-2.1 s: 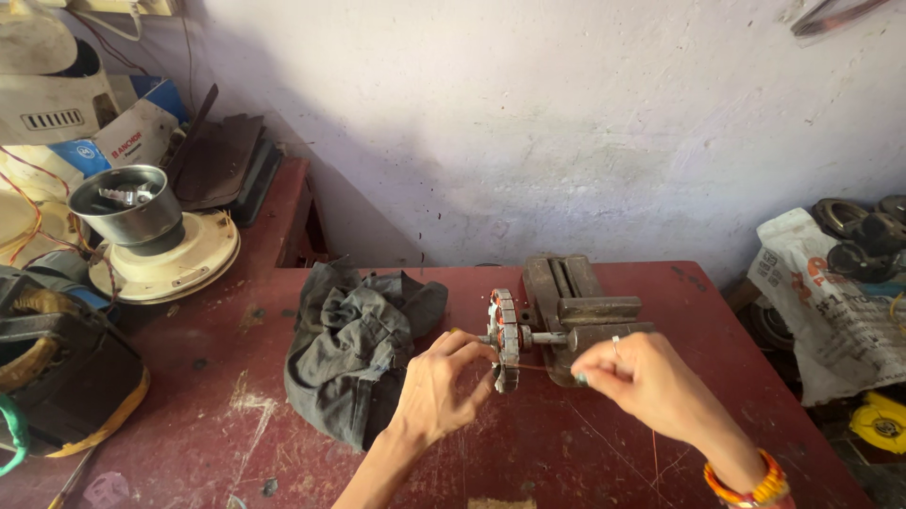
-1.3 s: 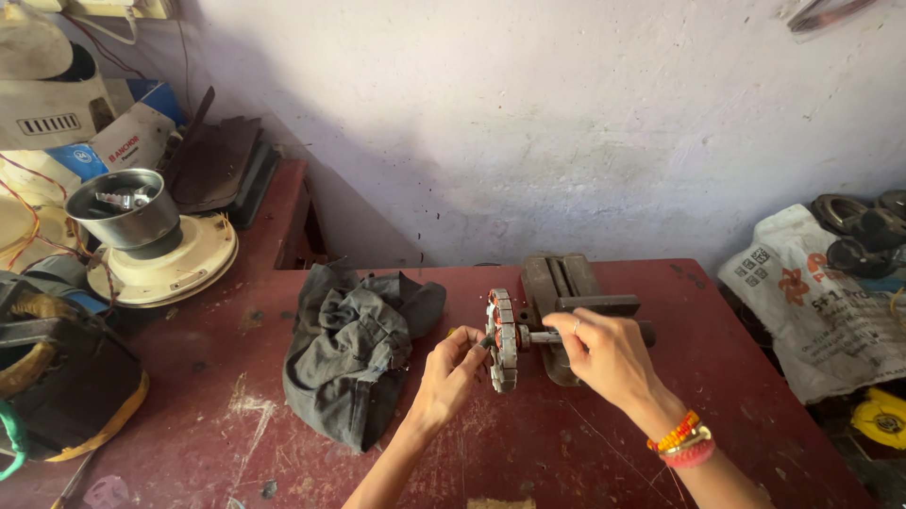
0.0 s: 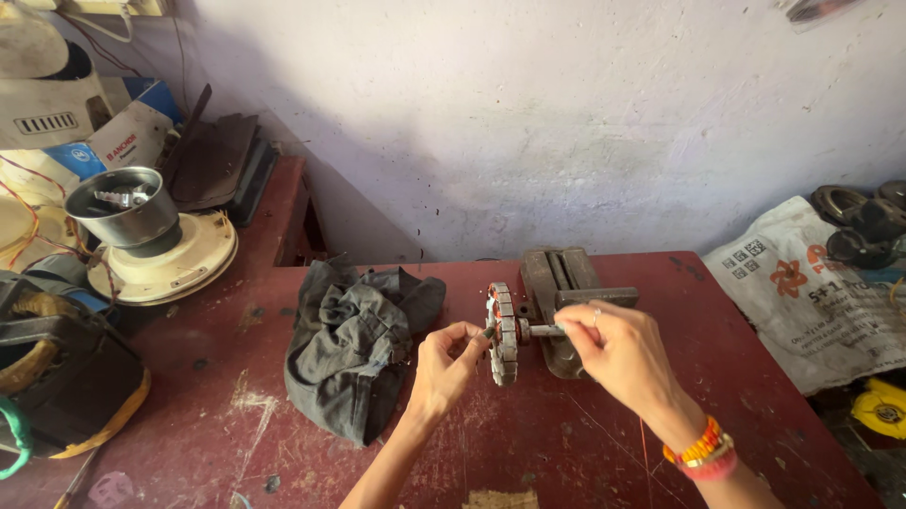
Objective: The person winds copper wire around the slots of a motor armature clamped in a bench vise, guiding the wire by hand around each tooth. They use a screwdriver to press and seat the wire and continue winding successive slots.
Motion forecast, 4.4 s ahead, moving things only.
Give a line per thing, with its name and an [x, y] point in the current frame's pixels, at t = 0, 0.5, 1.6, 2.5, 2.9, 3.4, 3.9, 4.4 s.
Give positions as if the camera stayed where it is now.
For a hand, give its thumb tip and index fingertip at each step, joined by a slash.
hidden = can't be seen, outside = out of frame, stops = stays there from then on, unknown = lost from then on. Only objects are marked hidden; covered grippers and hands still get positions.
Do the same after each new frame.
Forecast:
thin copper wire: [538, 322] [532, 313] [515, 376] [526, 299] [534, 329] [515, 377] [534, 356] [521, 309]
left hand: [483, 338]/[485, 349] [483, 329]/[491, 341] [497, 366]/[499, 354] [484, 336]/[488, 344] [488, 334]/[491, 339] [518, 387]/[518, 359] [497, 356]/[495, 345] [489, 332]/[493, 339]
right hand: [568, 326]/[560, 317] [558, 313]/[553, 305] [538, 401]/[526, 377] [563, 293]/[548, 279] [571, 342]/[553, 326] [534, 392]/[522, 376] [567, 364]/[553, 351] [537, 304]/[533, 296]

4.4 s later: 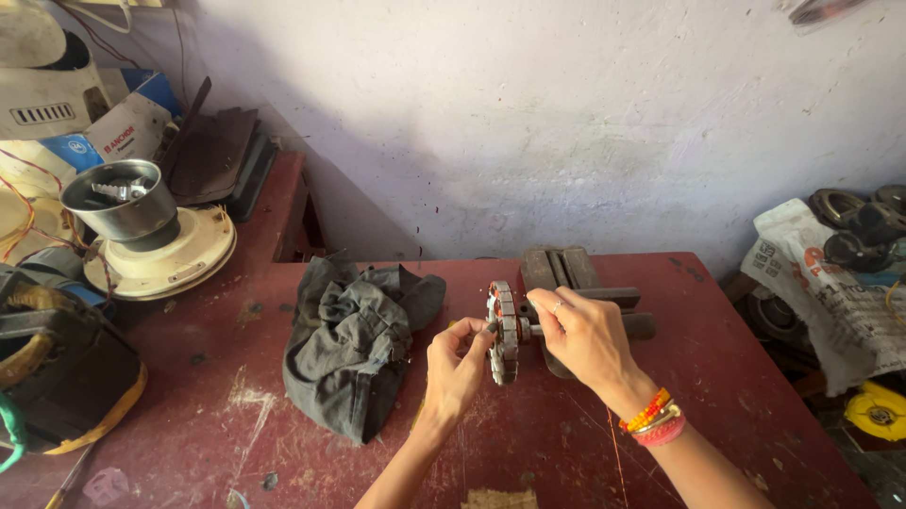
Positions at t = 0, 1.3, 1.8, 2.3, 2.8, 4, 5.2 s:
thin copper wire: [521, 308] [537, 383] [535, 384] [546, 313] [533, 302] [534, 365] [534, 348]
left hand: [489, 330]/[492, 338] [518, 386]/[509, 365] [496, 358]/[488, 347] [495, 361]/[489, 344] [490, 336]/[493, 345] [481, 347]/[483, 335] [484, 333]/[482, 340]
right hand: [537, 303]/[533, 295] [557, 406]/[545, 373] [572, 418]/[554, 408] [598, 298]/[583, 291] [577, 289]/[559, 281] [568, 398]/[550, 380] [568, 365]/[546, 353]

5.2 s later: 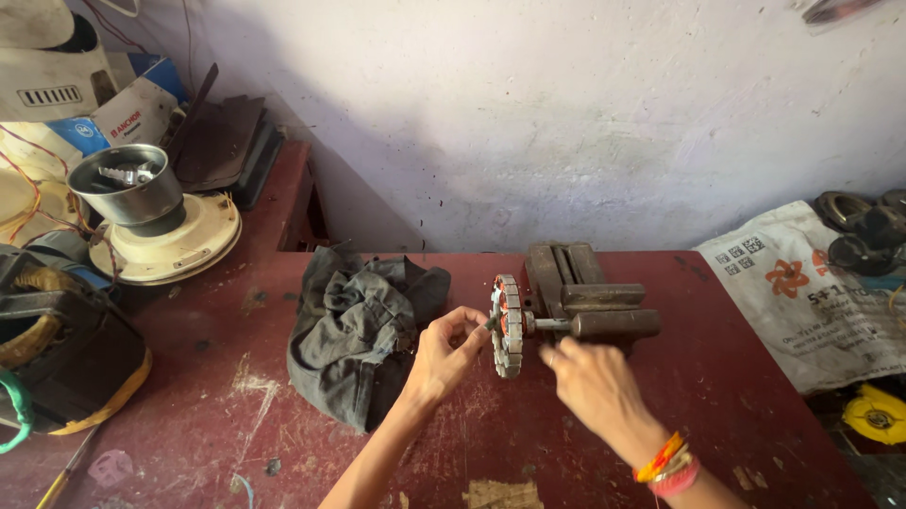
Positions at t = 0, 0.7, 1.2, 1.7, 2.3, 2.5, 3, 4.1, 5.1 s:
thin copper wire: [535, 344] [565, 378] [600, 417] stops
yellow screwdriver: hidden [469, 319] [602, 290] [649, 286] [625, 301] [632, 303] [633, 317] [619, 330] [645, 291]
dark grey cloth: [360, 332] [360, 332] [340, 329] [273, 335] [251, 345] stops
left hand: [486, 327]/[484, 334] [461, 344]/[460, 308] [446, 306]/[434, 276] [287, 333]/[296, 305] [529, 347]/[494, 285] [522, 352]/[496, 293] [523, 352]/[498, 297] [520, 352]/[495, 297] [519, 356]/[490, 297]
right hand: [569, 361]/[547, 349] [555, 354]/[550, 310] [639, 307]/[639, 286] [698, 281]/[707, 279] [667, 279]/[677, 278] [670, 288]/[683, 284] [668, 308]/[678, 292] [635, 335]/[639, 312] [616, 293]/[604, 291]

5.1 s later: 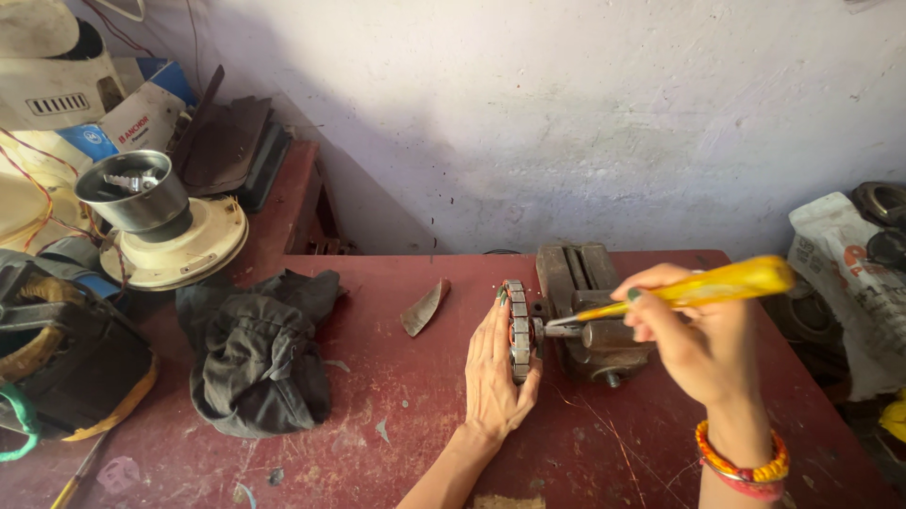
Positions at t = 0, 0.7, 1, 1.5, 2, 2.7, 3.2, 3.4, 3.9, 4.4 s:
thin copper wire: [613, 427] [613, 427] [613, 427] [613, 427] [613, 427] [536, 354] [524, 376] [534, 380] [555, 344] [543, 315]
yellow screwdriver: [662, 297] [598, 313] [595, 311] [631, 298] [506, 262] [376, 322] stops
left hand: [531, 360]/[500, 299] [529, 359]/[499, 299] [531, 359]/[499, 299] [552, 364]/[511, 296] [461, 310]/[466, 312] [476, 353]/[463, 319] [517, 400]/[532, 347] [524, 389]/[533, 349] [496, 350]/[497, 340] [499, 334]/[496, 333]
right hand: [632, 297]/[619, 295] [580, 313]/[570, 320] [580, 309]/[568, 316] [600, 299]/[588, 301] [560, 315]/[547, 290] [534, 363]/[532, 339] [528, 391]/[533, 364] [530, 394]/[530, 369] [587, 350]/[578, 334] [567, 309]/[565, 300]

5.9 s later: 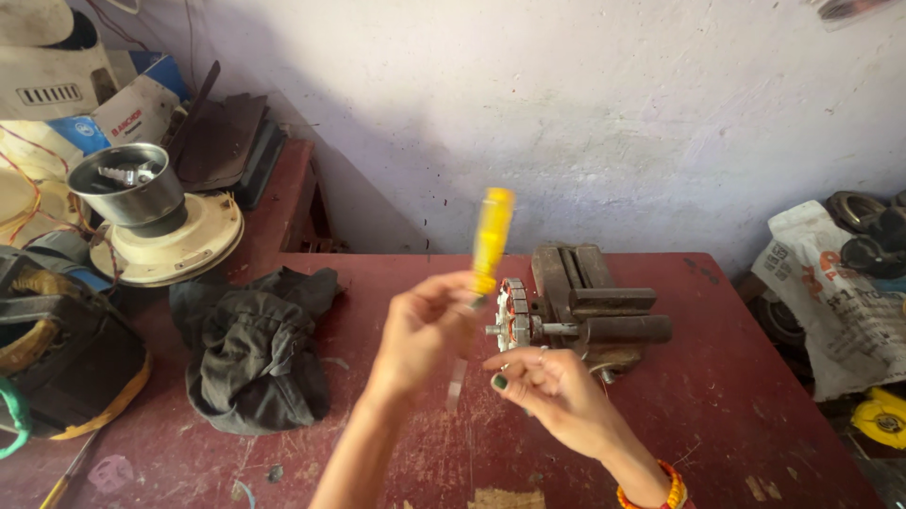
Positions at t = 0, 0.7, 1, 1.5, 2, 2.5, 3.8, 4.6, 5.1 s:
yellow screwdriver: [480, 286] [658, 351] [656, 354] [658, 362] [659, 364] [650, 387] [369, 359] stops
left hand: [467, 312]/[475, 290] [533, 374]/[508, 294] [524, 355]/[510, 298] [502, 341]/[506, 298] [496, 345]/[508, 298] [497, 347]/[507, 298] [408, 343]/[400, 304] [512, 366]/[520, 314] [507, 367]/[518, 310]
right hand: [497, 385]/[488, 371] [560, 334]/[548, 337] [555, 341]/[545, 332] [555, 348]/[546, 339] [554, 348]/[543, 340] [549, 354]/[542, 340] [532, 377]/[535, 327] [531, 363]/[526, 351] [540, 387]/[531, 359]

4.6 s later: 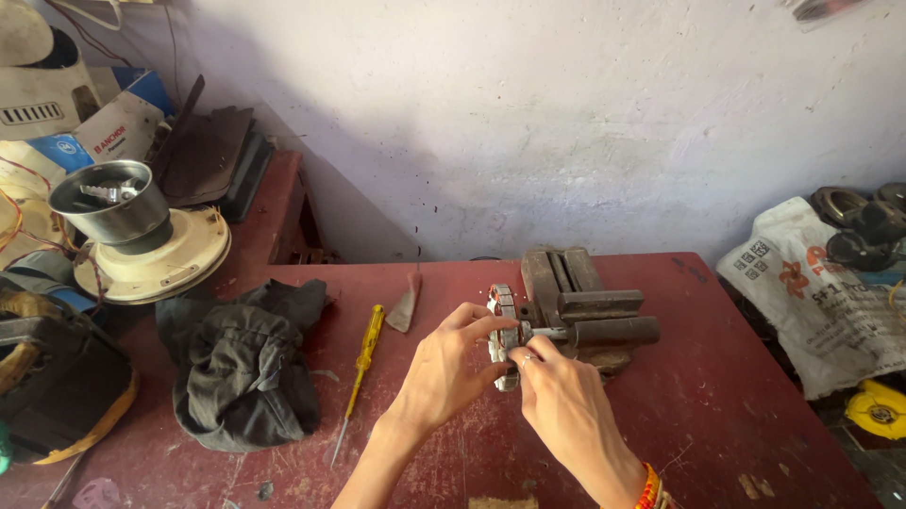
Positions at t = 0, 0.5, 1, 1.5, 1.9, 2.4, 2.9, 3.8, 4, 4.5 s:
thin copper wire: [514, 362] [518, 370] [507, 371] [521, 373] [523, 359] [522, 358] [519, 367] [522, 353] [522, 332] [514, 320]
left hand: [505, 371]/[511, 319] [500, 372]/[509, 315] [497, 375]/[505, 359] [496, 375]/[512, 360] [493, 371]/[508, 356] [495, 368]/[506, 353] [495, 373]/[511, 357] [499, 343]/[496, 338] [500, 339]/[497, 337] [498, 333]/[492, 336]
right hand: [524, 368]/[519, 356] [534, 391]/[524, 364] [519, 393]/[512, 367] [537, 389]/[533, 368] [537, 367]/[526, 339] [532, 367]/[530, 344] [527, 378]/[530, 344] [539, 364]/[536, 349] [541, 332]/[537, 318] [531, 321]/[525, 307]

